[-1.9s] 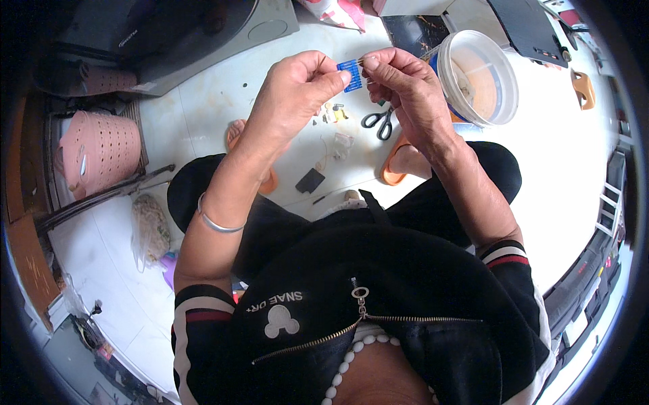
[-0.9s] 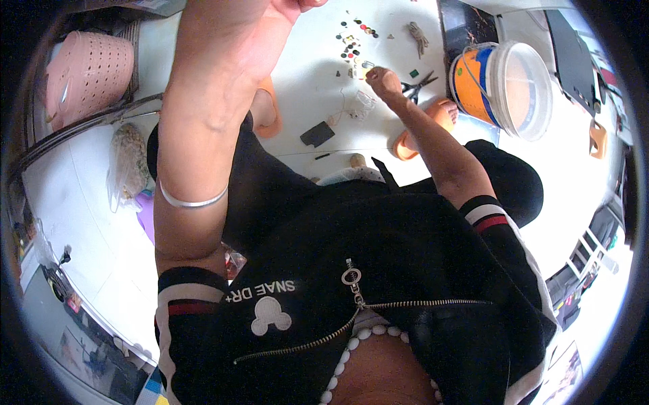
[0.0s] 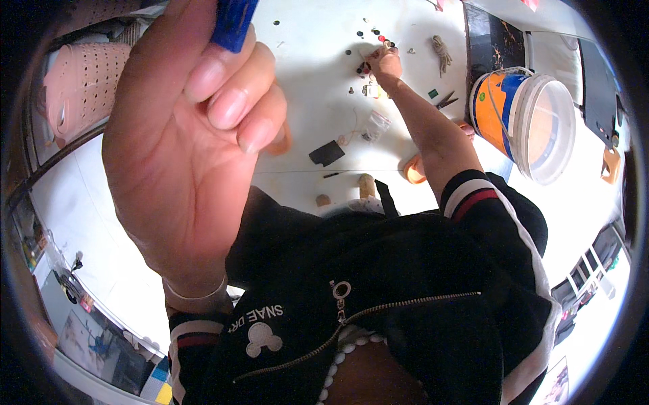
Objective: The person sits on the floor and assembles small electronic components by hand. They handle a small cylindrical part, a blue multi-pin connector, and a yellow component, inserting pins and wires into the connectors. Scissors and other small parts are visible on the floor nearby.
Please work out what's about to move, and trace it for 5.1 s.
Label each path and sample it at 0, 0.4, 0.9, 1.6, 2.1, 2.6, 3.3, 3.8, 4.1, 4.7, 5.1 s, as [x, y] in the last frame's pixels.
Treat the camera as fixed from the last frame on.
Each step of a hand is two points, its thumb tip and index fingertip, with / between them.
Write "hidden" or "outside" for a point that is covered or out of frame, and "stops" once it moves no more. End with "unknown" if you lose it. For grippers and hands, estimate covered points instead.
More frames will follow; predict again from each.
blue needle holder: [234, 22] [320, 0] outside [461, 77] [463, 70] [465, 56] [469, 65] [463, 68] [469, 81] [467, 83] [447, 65]
small gold metal piece: hidden hidden [421, 53] [443, 107] [455, 108] [466, 103] [469, 109] [470, 113] hidden hidden hidden
left hand: [170, 9]/[226, 13] outside outside/[363, 9] [464, 84]/[453, 81] [471, 90]/[457, 88] [470, 78]/[454, 79] [473, 85]/[459, 85] [470, 89]/[457, 87] [473, 97]/[461, 98] [470, 97]/[462, 96] [440, 67]/[448, 72]
right hand: [368, 56]/[375, 55] [391, 55]/[395, 57] [431, 59]/[429, 58] [460, 112]/[455, 109] [473, 114]/[462, 107] [469, 125]/[459, 112] [492, 124]/[471, 118] [496, 121]/[480, 107] [484, 120]/[467, 108] [481, 117]/[466, 114] [485, 124]/[470, 117]

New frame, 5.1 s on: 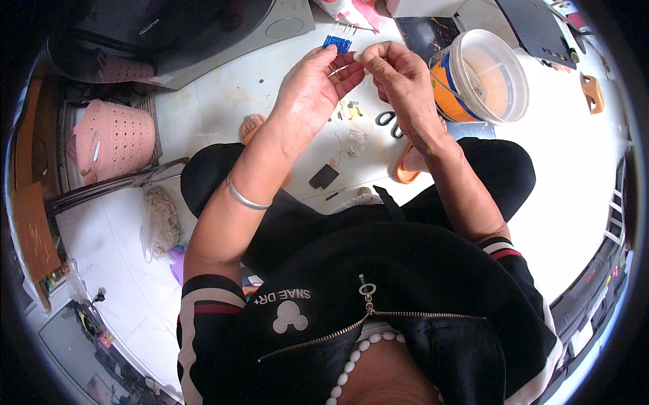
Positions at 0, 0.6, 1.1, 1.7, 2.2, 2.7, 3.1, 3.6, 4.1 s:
blue needle holder: [338, 45] [336, 40] [348, 34] [347, 41] [368, 56] [367, 55] [367, 56] [367, 55] [362, 55]
small gold metal piece: hidden hidden hidden [417, 67] [433, 65] [437, 65] [441, 64] [445, 63] hidden
small white button: [358, 57] [377, 53] hidden hidden hidden hidden hidden hidden hidden
sewing machine needle: [341, 69] [347, 61] hidden hidden [411, 34] [397, 48] [396, 47] [424, 36] [419, 35]
left hand: [332, 47]/[343, 49] [331, 43]/[347, 44] [341, 39]/[356, 39] [342, 44]/[342, 47] [364, 57]/[359, 43] [363, 56]/[363, 41] [363, 58]/[362, 43] [363, 58]/[363, 42] [357, 57]/[361, 39]
right hand: [366, 56]/[363, 62] [391, 46]/[379, 48] [348, 62]/[353, 55] [407, 47]/[404, 50] [428, 37]/[413, 37] [419, 44]/[406, 46] [417, 45]/[403, 47] [441, 39]/[434, 42] [431, 41]/[418, 46]

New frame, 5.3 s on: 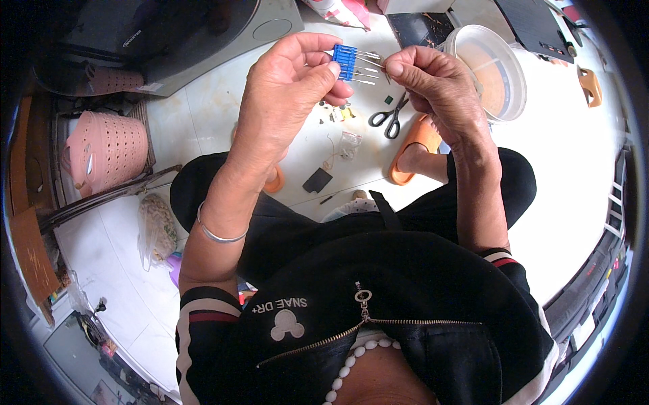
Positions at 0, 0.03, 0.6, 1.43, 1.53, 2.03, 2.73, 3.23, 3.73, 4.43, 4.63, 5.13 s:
blue needle holder: [345, 62] [345, 62] [350, 69] [347, 75] [348, 75] [351, 73] [343, 65] [348, 70] [347, 73] [344, 77] [344, 79] [339, 71]
sewing machine needle: [371, 63] [371, 63] [368, 67] [365, 72] [366, 72] [364, 73] [368, 69] [364, 74] [362, 78] [359, 82] [359, 83] [355, 75]
left hand: [341, 66]/[342, 46] [341, 66]/[342, 46] [344, 70]/[346, 51] [343, 73]/[346, 60] [344, 74]/[347, 61] [339, 71]/[346, 63] [339, 69]/[340, 51] [342, 75]/[346, 56] [342, 80]/[344, 60] [341, 82]/[342, 64] [341, 84]/[343, 66] [336, 71]/[335, 59]
right hand: [388, 67]/[387, 69] [388, 67]/[387, 69] [384, 71]/[384, 72] [376, 77]/[373, 70] [376, 76]/[372, 71] [373, 76]/[371, 66] [387, 75]/[388, 74] [378, 82]/[379, 75] [379, 84]/[381, 77] [374, 86]/[375, 80] [373, 88]/[373, 83] [370, 81]/[375, 73]

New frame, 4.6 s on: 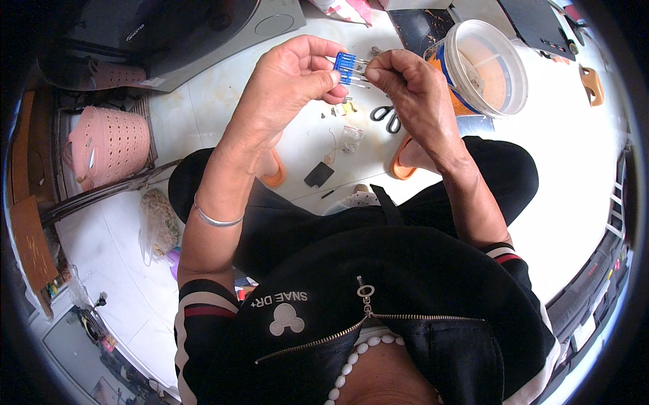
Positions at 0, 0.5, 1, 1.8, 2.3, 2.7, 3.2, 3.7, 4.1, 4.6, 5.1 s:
blue needle holder: [345, 68] [339, 59] [330, 57] [326, 51] [345, 67] [332, 64] [321, 64] [312, 58] [290, 58] [264, 60] [274, 59]
sewing machine needle: [359, 72] [355, 63] [356, 66] [356, 70] [359, 67] [361, 64] [353, 60] [336, 52] [322, 46] [304, 39] [315, 38]
left hand: [342, 72]/[343, 56] [336, 59]/[336, 49] [333, 51]/[325, 36] [319, 48]/[326, 43] [351, 68]/[350, 55] [357, 67]/[353, 60] [356, 65]/[350, 63] [346, 55]/[345, 56] [296, 29]/[302, 23] [292, 55]/[301, 41] [304, 54]/[312, 42]
right hand: [373, 77]/[374, 72] [370, 70]/[375, 62] [405, 37]/[386, 58] [370, 67]/[373, 72] [372, 64]/[377, 67] [371, 54]/[377, 67] [372, 57]/[375, 65] [372, 52]/[376, 59] [384, 58]/[366, 58] [406, 31]/[356, 21] [384, 60]/[355, 28]

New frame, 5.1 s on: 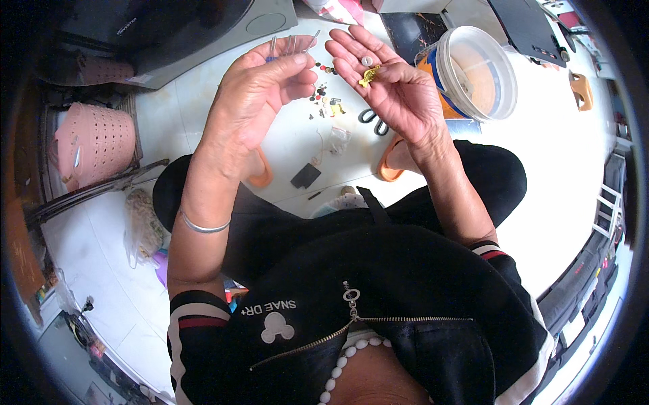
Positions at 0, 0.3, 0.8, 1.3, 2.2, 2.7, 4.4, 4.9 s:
small gold metal piece: [368, 77] [361, 73] hidden hidden [35, 127] [51, 153] [110, 110] [106, 121]
left hand: [302, 54]/[310, 43] [298, 52]/[308, 40] [294, 51]/[304, 39] [288, 37]/[294, 35] [258, 25]/[256, 26] [248, 33]/[246, 33] [249, 28]/[250, 25] [247, 25]/[247, 20]
right hand: [382, 64]/[354, 31] [366, 62]/[347, 43] [346, 93]/[343, 90] [355, 83]/[350, 84] unknown

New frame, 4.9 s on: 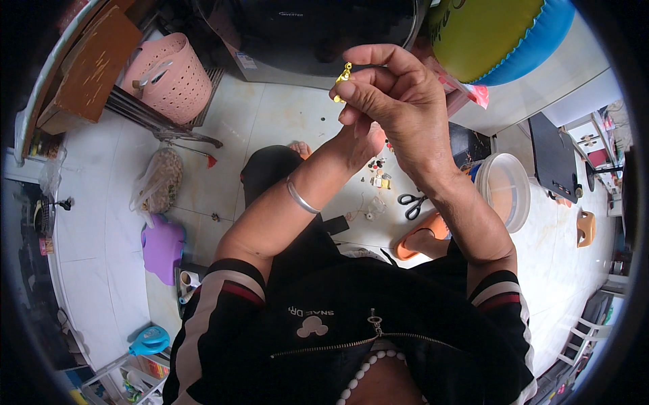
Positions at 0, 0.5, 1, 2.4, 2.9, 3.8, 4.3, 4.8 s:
blue needle holder: hidden hidden hidden [412, 115] [414, 125] [419, 132] [401, 125] [359, 105]
small gold metal piece: [343, 78] outside [47, 68] hidden hidden hidden hidden hidden
sewing machine needle: hidden hidden hidden [424, 117] [467, 119] hidden hidden hidden
left hand: [402, 93]/[404, 90] [411, 95]/[413, 92] [412, 85]/[414, 89] [430, 120]/[430, 117] [419, 100]/[429, 114] [422, 117]/[429, 120] [411, 94]/[418, 103] [359, 87]/[372, 86]
right hand: [344, 83]/[349, 60] outside unknown

